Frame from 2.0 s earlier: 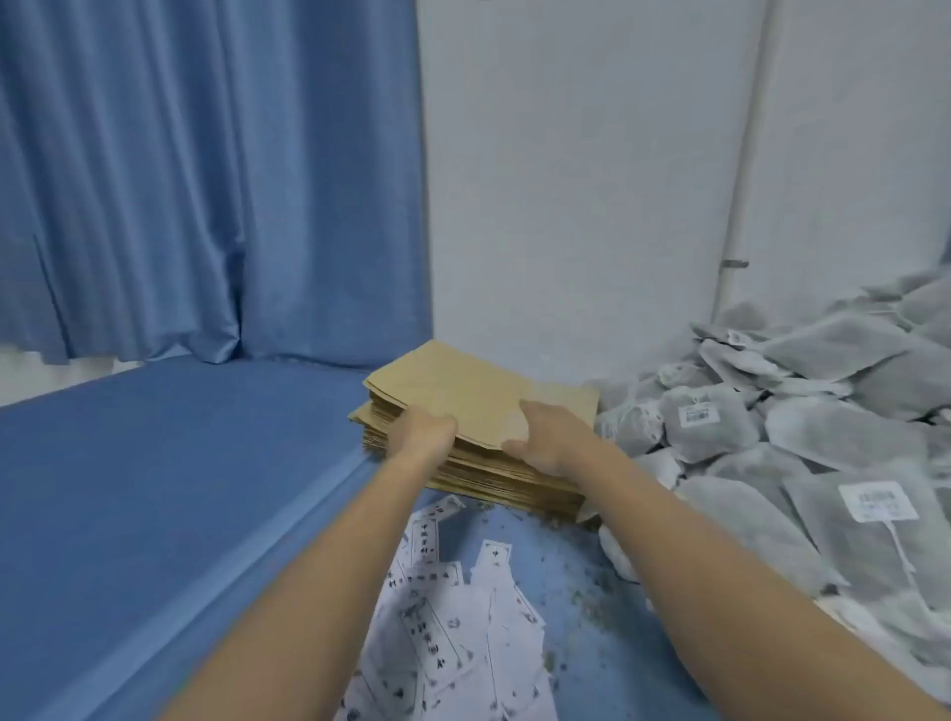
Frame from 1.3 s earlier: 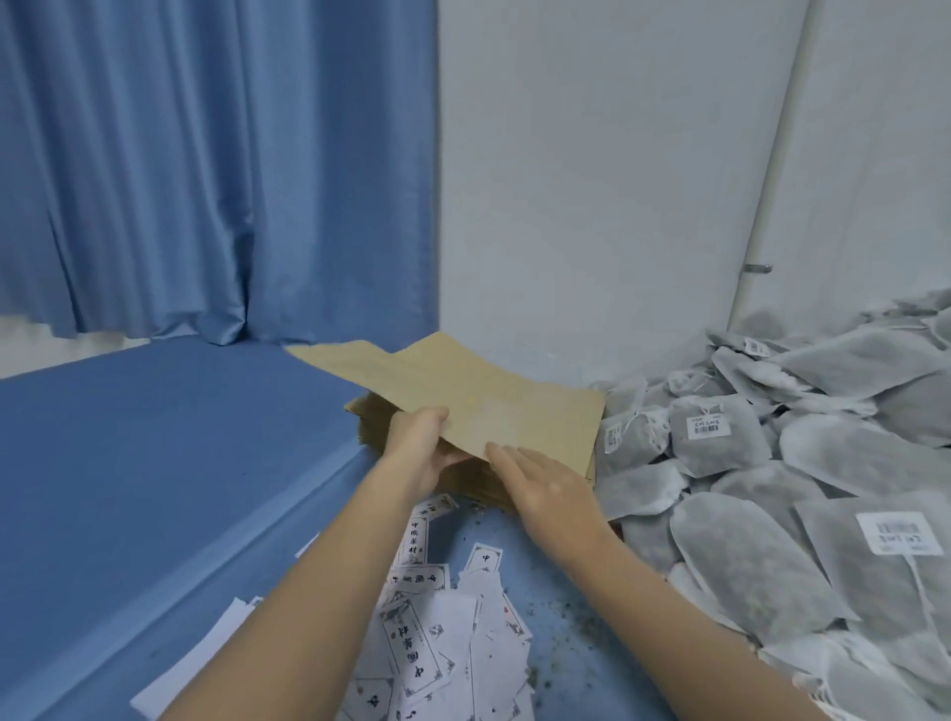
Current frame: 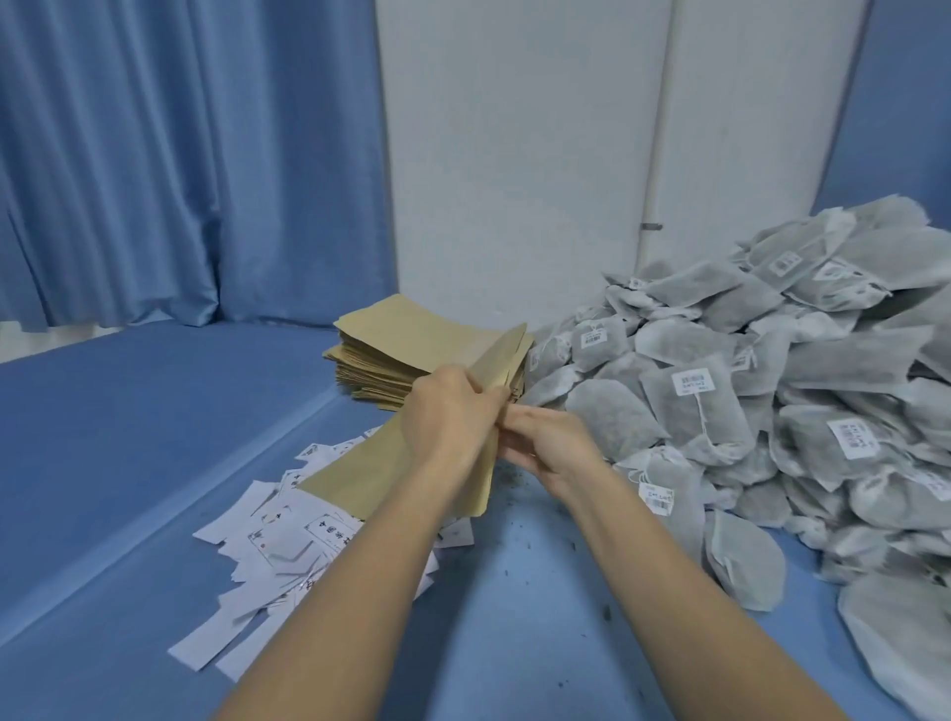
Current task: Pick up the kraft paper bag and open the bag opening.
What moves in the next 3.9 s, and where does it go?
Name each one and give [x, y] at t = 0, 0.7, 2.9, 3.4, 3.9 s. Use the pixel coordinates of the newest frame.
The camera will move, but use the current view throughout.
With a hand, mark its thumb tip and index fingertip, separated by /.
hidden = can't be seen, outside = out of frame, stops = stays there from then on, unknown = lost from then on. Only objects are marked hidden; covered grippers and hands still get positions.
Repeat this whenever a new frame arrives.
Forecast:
kraft paper bag: [416, 443] [451, 435] [516, 449] [512, 458] [502, 452]
left hand: [501, 381]/[479, 387] [515, 403]/[516, 406] [549, 430]/[551, 374] [580, 512]/[602, 407] [575, 478]/[587, 390]
right hand: [490, 412]/[484, 409] [538, 403]/[538, 434] [595, 418]/[583, 408] unknown

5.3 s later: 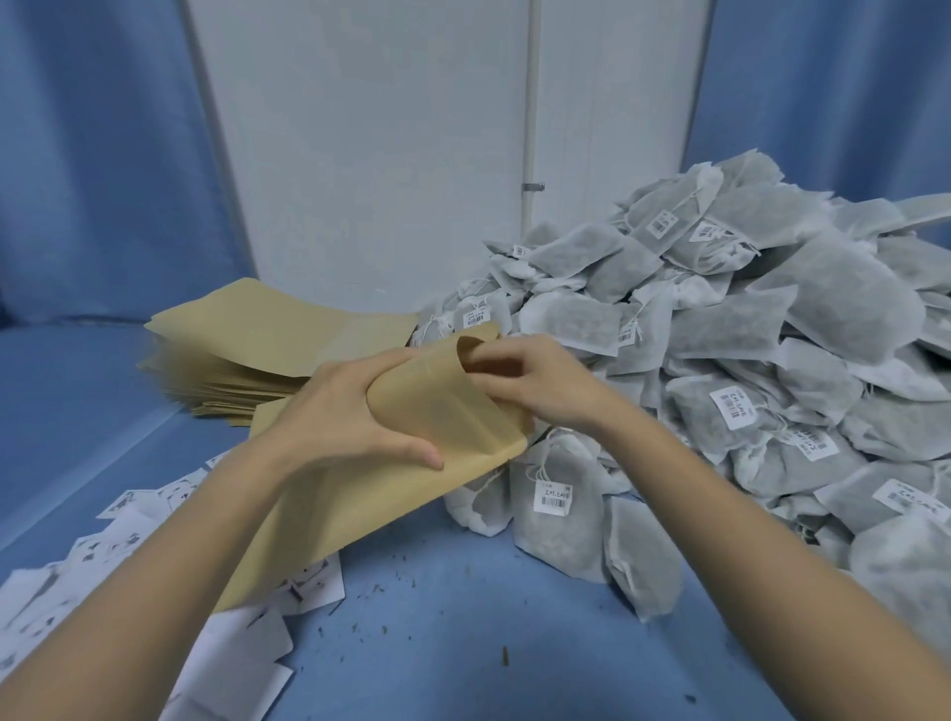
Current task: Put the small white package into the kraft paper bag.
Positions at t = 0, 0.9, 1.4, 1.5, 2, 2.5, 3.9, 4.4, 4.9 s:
kraft paper bag: [371, 464] [366, 489] [342, 474] [339, 472] [356, 473] [326, 467] [313, 438] [314, 442] [319, 459]
white sachet with barcode tag: [562, 508] [519, 417] hidden hidden hidden hidden hidden hidden hidden
small white sachet: hidden hidden [505, 413] [500, 413] [497, 434] hidden hidden hidden hidden
small white sachet: [517, 357] [517, 357] [517, 357] [517, 357] [517, 357] [514, 382] hidden hidden hidden
white sachet with barcode tag: [481, 315] [481, 315] [481, 315] [481, 315] [481, 315] [481, 315] [480, 320] [485, 335] hidden
left hand: [447, 464]/[449, 351] [450, 509]/[458, 381] [423, 478]/[423, 365] [422, 481]/[420, 367] [430, 499]/[439, 378] [411, 474]/[405, 362] [400, 434]/[386, 340] [396, 432]/[384, 340] [389, 481]/[404, 363]
right hand: [464, 386]/[454, 382] [510, 403]/[526, 405] [508, 417]/[529, 383] [497, 419]/[520, 388] [462, 399]/[456, 402] [514, 398]/[559, 364] [499, 327]/[520, 331] [536, 313]/[514, 307] [407, 410]/[404, 403]

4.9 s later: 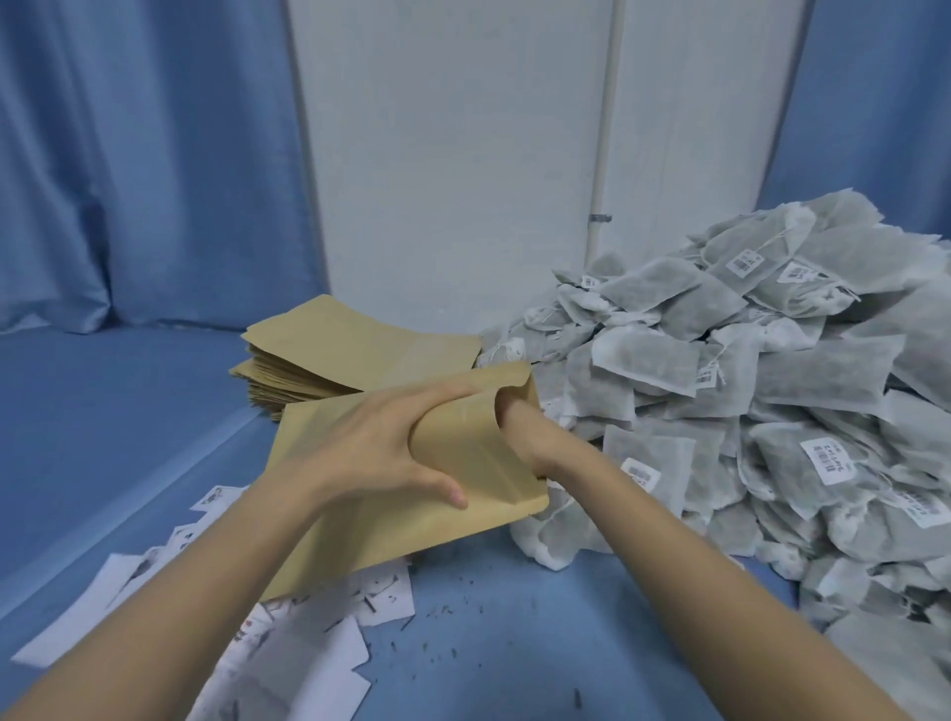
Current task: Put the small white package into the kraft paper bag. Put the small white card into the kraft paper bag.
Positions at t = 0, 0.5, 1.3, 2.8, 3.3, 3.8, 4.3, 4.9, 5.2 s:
kraft paper bag: [401, 476] [147, 465] [137, 520] [220, 518] [308, 407] [329, 415] [315, 394] [392, 424] [435, 482]
left hand: [470, 505]/[491, 390] [235, 518]/[272, 405] [202, 541]/[238, 436] [259, 547]/[303, 413] [328, 452]/[326, 321] [331, 406]/[344, 346] [297, 323]/[290, 303] [278, 275]/[308, 279] [356, 306]/[366, 312]
right hand: [483, 434]/[478, 427] [278, 427]/[266, 430] [270, 461]/[245, 467] [276, 465]/[248, 473] [319, 372]/[307, 375] [348, 372]/[340, 389] [381, 250]/[388, 277] [477, 244]/[499, 230] [490, 297]/[487, 235]

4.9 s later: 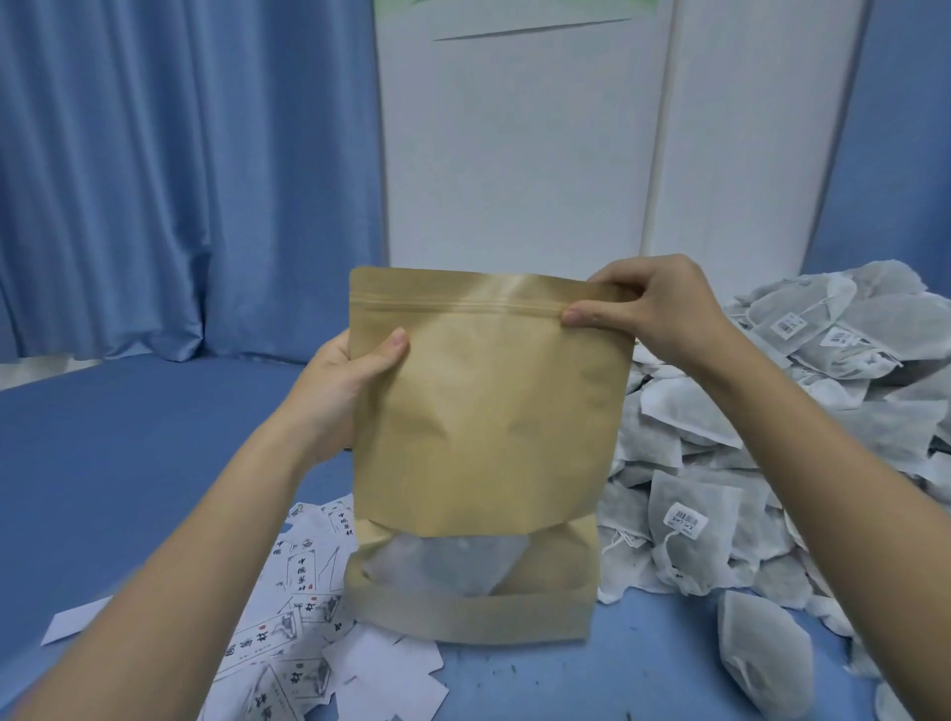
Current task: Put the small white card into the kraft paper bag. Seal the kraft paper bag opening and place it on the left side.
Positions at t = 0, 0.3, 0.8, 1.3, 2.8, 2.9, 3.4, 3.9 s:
kraft paper bag: [483, 453] [514, 506] [532, 503] [538, 491] [549, 520] [551, 522] [549, 517] [541, 512]
left hand: [406, 333]/[423, 336] [459, 358]/[459, 361] [471, 345]/[472, 358] [467, 325]/[450, 336] [476, 353]/[471, 379] [478, 353]/[468, 371] [458, 356]/[455, 363] [448, 355]/[446, 363]
right hand: [556, 313]/[575, 303] [562, 354]/[560, 303] [505, 357]/[495, 316] [480, 334]/[511, 345] [489, 363]/[528, 366] [502, 366]/[557, 354] [536, 364]/[579, 360] [594, 360]/[615, 359]

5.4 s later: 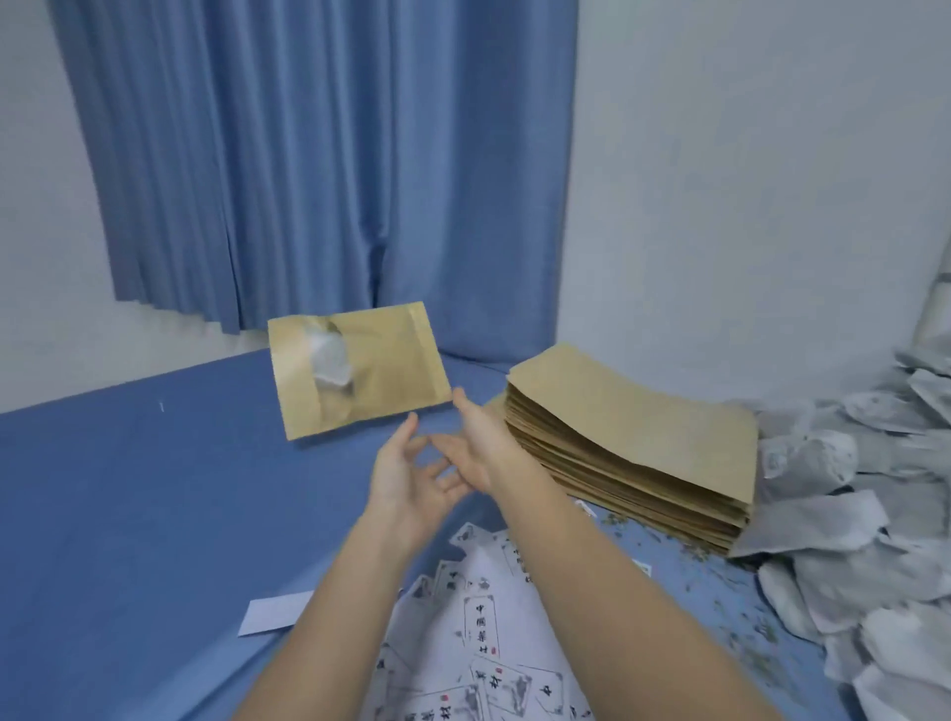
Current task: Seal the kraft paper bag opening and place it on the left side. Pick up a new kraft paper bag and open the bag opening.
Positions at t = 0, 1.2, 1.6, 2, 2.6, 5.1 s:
kraft paper bag: [360, 370] [403, 431] stops
kraft paper bag: [636, 416] [660, 359] [934, 560] [895, 709] outside outside
left hand: [425, 416]/[444, 433] [584, 431]/[580, 400] [615, 577]/[700, 471] [918, 610]/[843, 531] outside/[912, 597] outside
right hand: [444, 387]/[443, 409] [664, 463]/[647, 402] [938, 476]/[915, 479] [928, 619]/[925, 626] [915, 621]/[889, 609] unknown

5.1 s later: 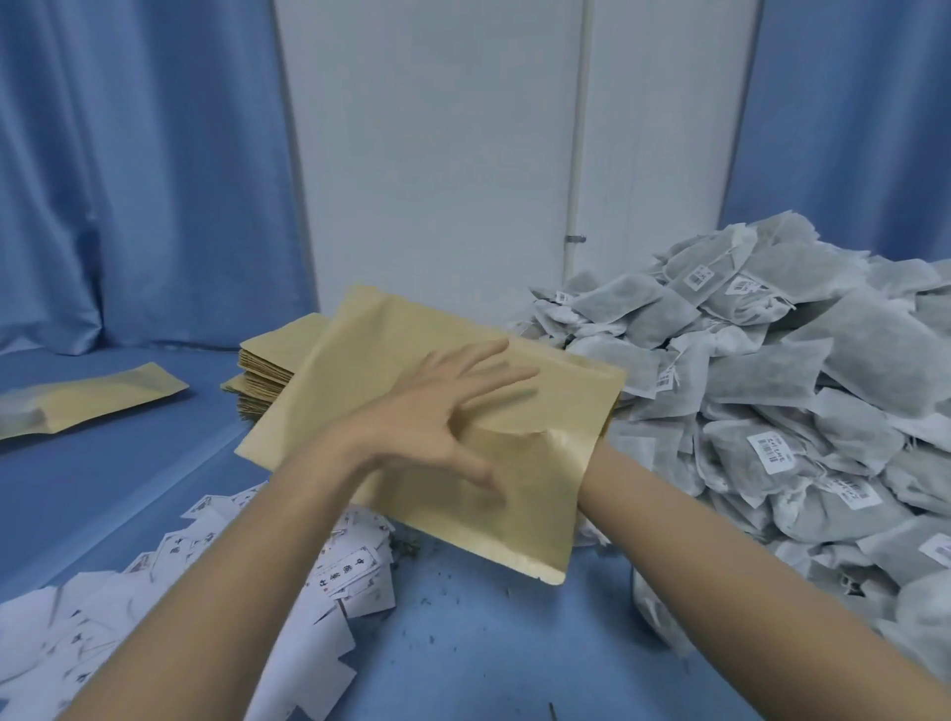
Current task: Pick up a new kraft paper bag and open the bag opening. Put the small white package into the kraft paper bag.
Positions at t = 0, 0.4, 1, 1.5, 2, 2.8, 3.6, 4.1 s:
kraft paper bag: [438, 424] [397, 455] [399, 519] [402, 511] [421, 498] [362, 487] [372, 492] [356, 492]
white sachet with barcode tag: [618, 477] [618, 477] [618, 477] [618, 477] [618, 477] [618, 477] [618, 477] [564, 462]
left hand: [512, 493]/[546, 374] [486, 478]/[498, 398] [478, 538]/[503, 430] [469, 515]/[485, 423] [480, 516]/[500, 410] [427, 496]/[447, 409] [433, 506]/[460, 412] [423, 504]/[449, 412]

